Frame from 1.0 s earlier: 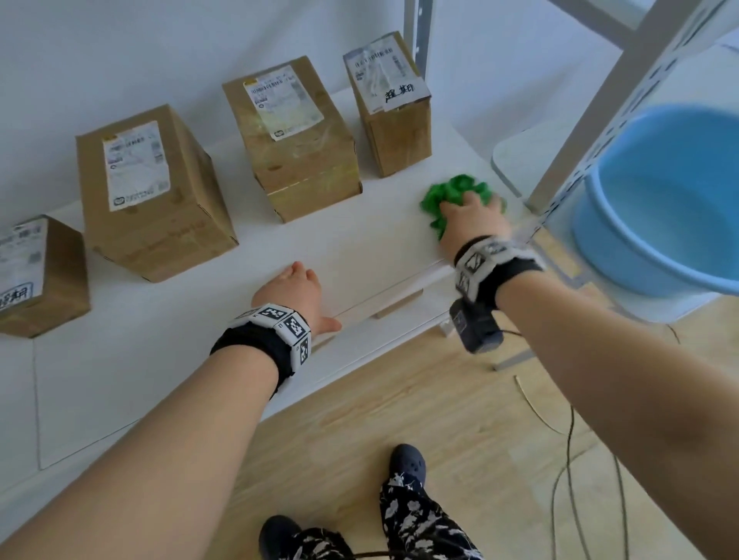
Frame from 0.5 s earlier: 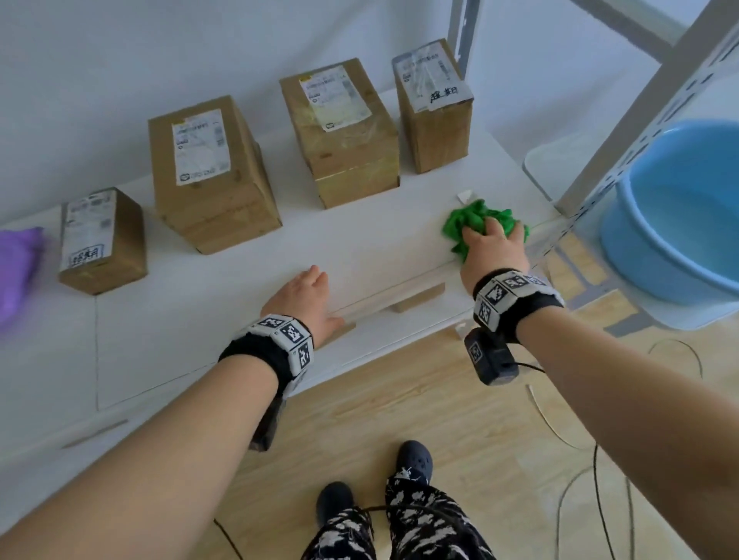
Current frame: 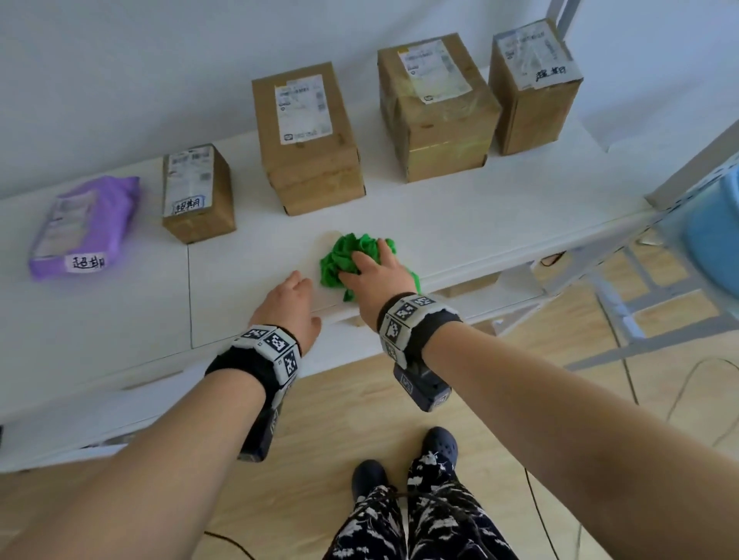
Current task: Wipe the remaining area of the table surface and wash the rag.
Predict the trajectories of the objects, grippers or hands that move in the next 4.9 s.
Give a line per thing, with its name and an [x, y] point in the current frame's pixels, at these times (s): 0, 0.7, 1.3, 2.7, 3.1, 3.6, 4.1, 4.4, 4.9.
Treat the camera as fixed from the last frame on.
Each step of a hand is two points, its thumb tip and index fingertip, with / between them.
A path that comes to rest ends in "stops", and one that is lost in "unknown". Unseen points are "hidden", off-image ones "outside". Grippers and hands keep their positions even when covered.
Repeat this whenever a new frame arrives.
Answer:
green rag: [356, 259] [436, 269] [443, 275] outside outside outside outside outside outside
left hand: [316, 313]/[307, 286] [346, 303]/[336, 287] [384, 295]/[369, 252] outside outside outside outside outside outside
right hand: [365, 294]/[339, 271] [438, 278]/[438, 264] [463, 249]/[438, 236] outside outside outside outside outside outside

